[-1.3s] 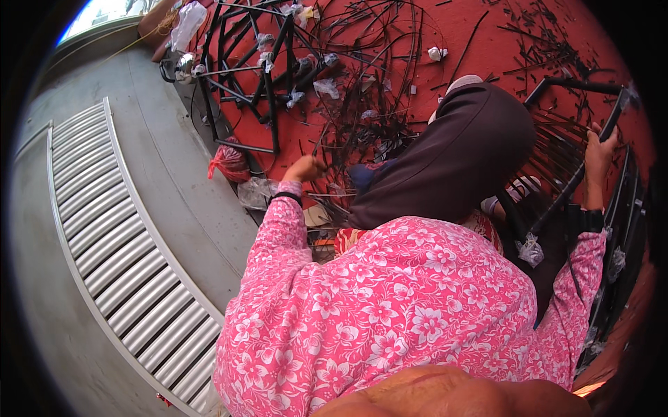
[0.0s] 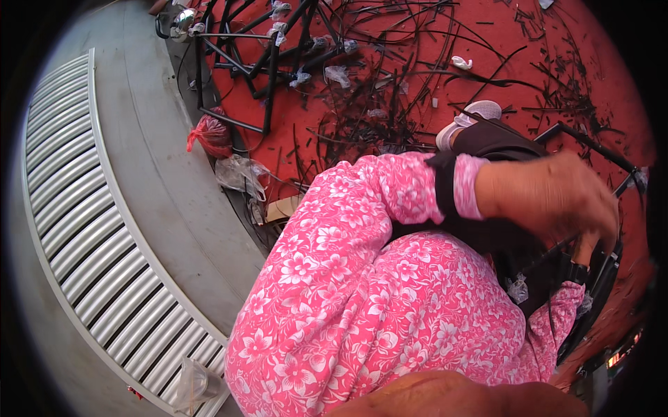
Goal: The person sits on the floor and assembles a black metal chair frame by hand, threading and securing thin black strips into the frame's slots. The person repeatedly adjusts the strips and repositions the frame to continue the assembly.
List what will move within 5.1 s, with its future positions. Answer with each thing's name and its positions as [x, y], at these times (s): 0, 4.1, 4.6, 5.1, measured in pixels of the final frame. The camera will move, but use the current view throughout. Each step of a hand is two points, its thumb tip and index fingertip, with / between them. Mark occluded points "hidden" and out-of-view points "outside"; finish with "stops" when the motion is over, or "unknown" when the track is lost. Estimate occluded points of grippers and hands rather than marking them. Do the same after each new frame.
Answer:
black metal chair frame with woven strips: [579, 182] [569, 195] stops
left hand: [569, 229]/[581, 232] [456, 90]/[453, 80] [455, 90]/[450, 78] [432, 50]/[435, 45]

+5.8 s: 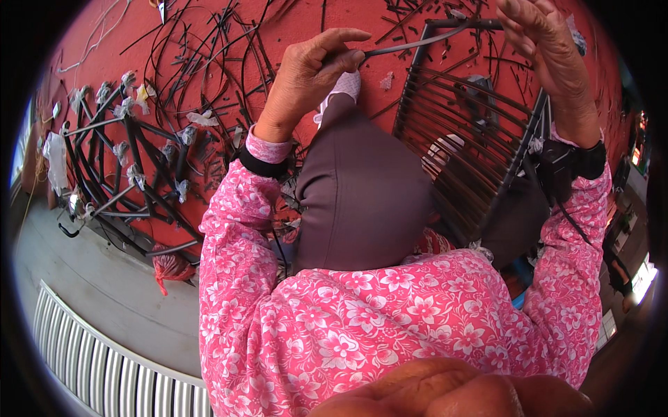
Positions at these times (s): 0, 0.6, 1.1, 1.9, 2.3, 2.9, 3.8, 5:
long thin black strip: [417, 44] [434, 11] [440, 7] outside [406, 42] [402, 55] stops
gray staple gun: [478, 99] [478, 99] [478, 99] [478, 99] [478, 88] [492, 79] [450, 65] [475, 73]
left hand: [357, 55]/[367, 38] [324, 20]/[335, 1] outside outside [381, 26]/[378, 24] [385, 45]/[380, 45] [389, 47]/[385, 46] [390, 49]/[387, 45]
right hand: outside [551, 22]/[539, 23] [542, 39]/[515, 24] [494, 111]/[498, 105] [465, 106]/[489, 94] [479, 95]/[489, 100] [454, 88]/[452, 83] [470, 88]/[476, 84]

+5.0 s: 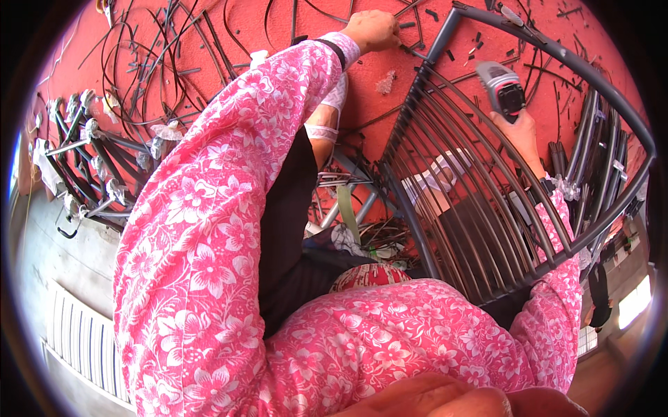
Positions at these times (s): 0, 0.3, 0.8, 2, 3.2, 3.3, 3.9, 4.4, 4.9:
black metal chair frame with woven strips: [485, 167] [485, 167] [503, 240] [385, 320] [388, 254] [388, 253] [385, 236] [382, 249] [377, 246]
long thin black strip: [414, 52] [416, 53] [482, 104] [487, 337] [482, 268] [481, 267] [480, 237] [461, 289] [467, 285]
gray staple gun: [504, 91] [525, 108] [519, 113] stops
left hand: [397, 44]/[395, 37] [398, 41]/[393, 33] [413, 49]/[403, 48] [457, 300]/[466, 297] [415, 301]/[421, 307] [415, 301]/[421, 307] [428, 300]/[448, 303] [437, 296]/[456, 293] [446, 289]/[471, 287]
right hand: [493, 113]/[502, 105] [526, 121]/[533, 116] [638, 225]/[615, 234] [462, 338]/[474, 340] [464, 281]/[462, 276] [463, 280]/[461, 275] [461, 257]/[460, 249] [452, 298]/[466, 298] [461, 283]/[474, 290]

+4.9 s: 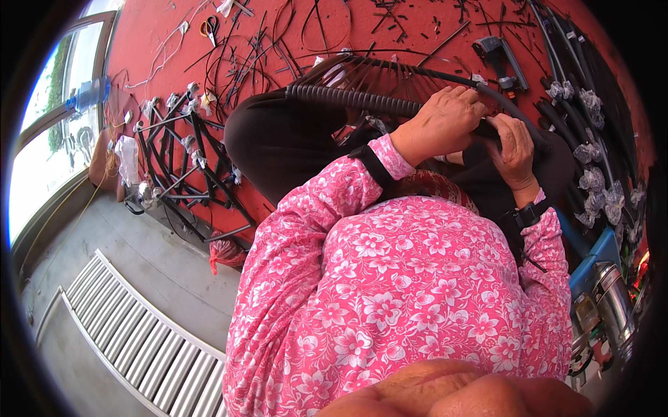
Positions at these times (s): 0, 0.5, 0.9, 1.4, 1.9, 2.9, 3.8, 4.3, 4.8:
black metal chair frame with woven strips: [391, 92] [390, 60] [412, 22] hidden outside outside outside [374, 52] [364, 65]
long thin black strip: [485, 118] [472, 90] [457, 64] hidden hidden outside [462, 6] [358, 6] [404, 59]
left hand: [472, 133]/[486, 111] [483, 103]/[498, 77] [382, 97]/[374, 97] [400, 13]/outside [378, 19]/[389, 8] [364, 25]/[369, 34] [400, 33]/[398, 40] [360, 42]/[341, 44] [411, 26]/[386, 27]
right hand: [488, 134]/[492, 116] [490, 95]/[493, 72] [528, 40]/[530, 30] unknown

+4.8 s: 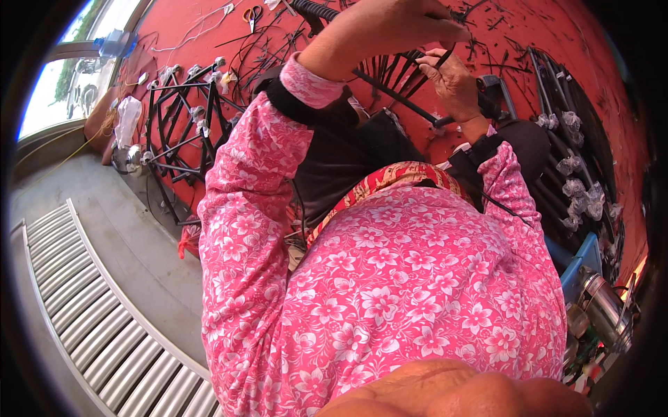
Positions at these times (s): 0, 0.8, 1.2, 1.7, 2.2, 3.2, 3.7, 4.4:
black metal chair frame with woven strips: [395, 71] [416, 56] [462, 53] [443, 61] [382, 86] [394, 91] [397, 114] [401, 109]
long thin black strip: [445, 56] [359, 59] [350, 65] outside [471, 74] [485, 90] [477, 130] [468, 134]
left hand: [457, 34]/[436, 33] [253, 79]/[253, 76] [252, 57]/[257, 62] unknown
right hand: [421, 66]/[422, 57] [505, 74]/[502, 71] [538, 109]/[537, 105] [508, 74]/[502, 74] [457, 80]/[451, 91] [476, 84]/[467, 97] [480, 105]/[470, 120] [463, 104]/[464, 109]

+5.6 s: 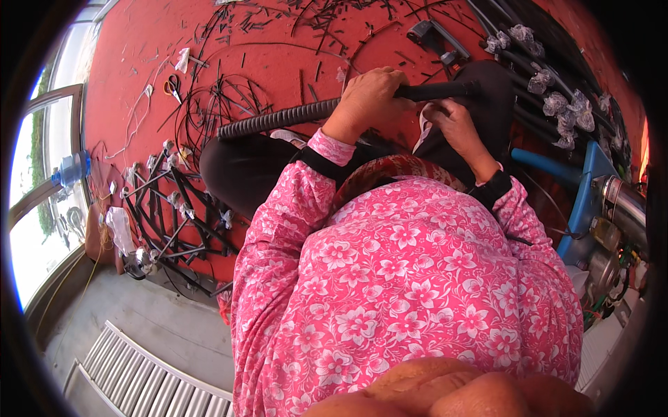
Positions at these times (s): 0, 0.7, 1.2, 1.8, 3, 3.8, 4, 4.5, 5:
black metal chair frame with woven strips: [339, 107] [329, 105] [335, 103] [336, 87] [331, 95] [333, 97] [332, 96] [311, 65] [250, 70]
long thin black strip: [426, 104] [415, 75] [399, 67] [414, 95] [404, 52] [401, 53] [397, 46] [408, 39] [384, 63]
left hand: [410, 103]/[400, 89] [411, 99]/[396, 81] [413, 101]/[413, 78] [414, 84]/[401, 67] [404, 87]/[397, 67] [416, 88]/[412, 75] [418, 85]/[413, 73] [363, 10]/outside [194, 17]/[188, 24]
right hand: [425, 108]/[420, 108] [419, 67]/[428, 70] [393, 64]/[403, 62] [409, 95]/[409, 81] [395, 28]/[403, 27] [391, 39]/[402, 37] [390, 33]/[396, 29] [448, 57]/[434, 43] [480, 180]/[482, 172]

